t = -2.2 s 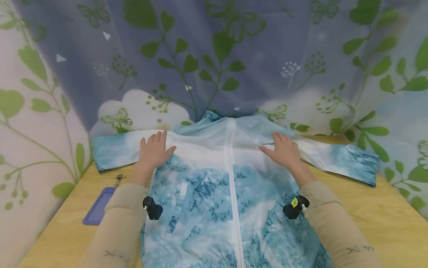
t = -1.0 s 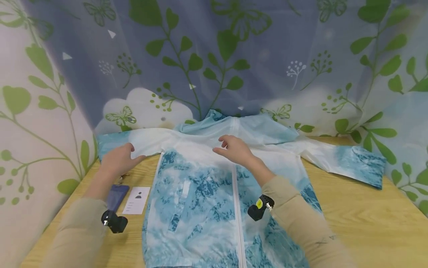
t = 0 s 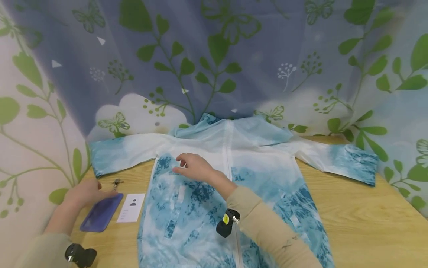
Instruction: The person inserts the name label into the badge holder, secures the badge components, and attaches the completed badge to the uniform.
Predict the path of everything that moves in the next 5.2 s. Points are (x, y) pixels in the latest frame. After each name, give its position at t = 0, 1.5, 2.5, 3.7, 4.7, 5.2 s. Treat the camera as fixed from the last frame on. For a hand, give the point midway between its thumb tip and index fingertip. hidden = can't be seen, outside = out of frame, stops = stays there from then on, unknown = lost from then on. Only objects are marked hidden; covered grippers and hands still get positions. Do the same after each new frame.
purple badge holder: (102, 212) (103, 212) (107, 202) (146, 178) (170, 172) (172, 171)
left hand: (115, 191) (114, 202) (108, 186) (144, 165) (166, 160) (169, 158)
right hand: (177, 164) (154, 181) (139, 191) (159, 169) (180, 163) (182, 161)

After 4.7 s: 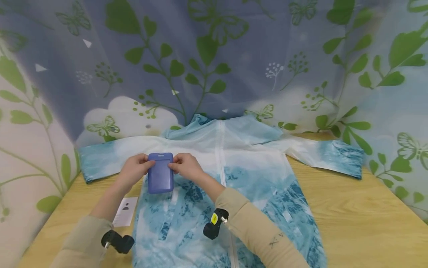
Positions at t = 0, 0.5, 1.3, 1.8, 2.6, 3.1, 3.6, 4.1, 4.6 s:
purple badge holder: (160, 173) (163, 171) (178, 171) (190, 170) (202, 168) (207, 168) (206, 167) (207, 168) (213, 159)
metal badge clip: hidden hidden hidden (187, 144) (200, 138) (211, 141) (217, 151) hidden hidden
left hand: (157, 161) (160, 159) (175, 153) (188, 152) (201, 150) (208, 150) (211, 153) (211, 152) (214, 148)
right hand: (173, 164) (174, 162) (186, 160) (197, 160) (211, 160) (219, 147) (217, 147) (214, 156) (216, 151)

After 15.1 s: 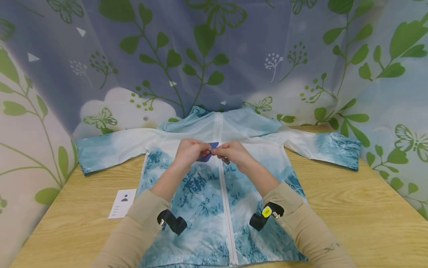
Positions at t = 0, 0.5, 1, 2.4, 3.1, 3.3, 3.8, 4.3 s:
metal badge clip: (225, 159) (226, 159) (232, 161) (235, 162) (238, 163) (238, 163) (241, 164) (247, 167)
left hand: (210, 146) (209, 145) (194, 144) (191, 149) stops
right hand: (214, 153) (216, 151) (224, 157) (226, 156) (226, 158) (227, 157) (230, 159) (237, 161)

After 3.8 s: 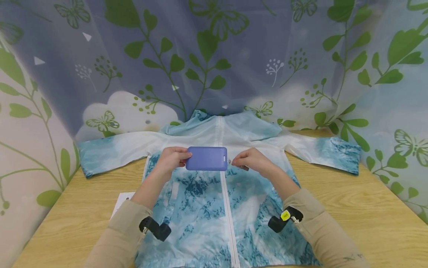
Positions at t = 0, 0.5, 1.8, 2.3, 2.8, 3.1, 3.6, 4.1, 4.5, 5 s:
metal badge clip: (243, 167) (249, 170) (211, 197) (207, 205) stops
left hand: (193, 153) (192, 153) (190, 151) (191, 151) (191, 151) (191, 151) (189, 151) (189, 154) (191, 162) (195, 164)
right hand: (232, 162) (238, 164) (204, 187) (199, 195) (199, 196) (203, 189) (210, 175) (214, 166) (216, 161) (219, 159)

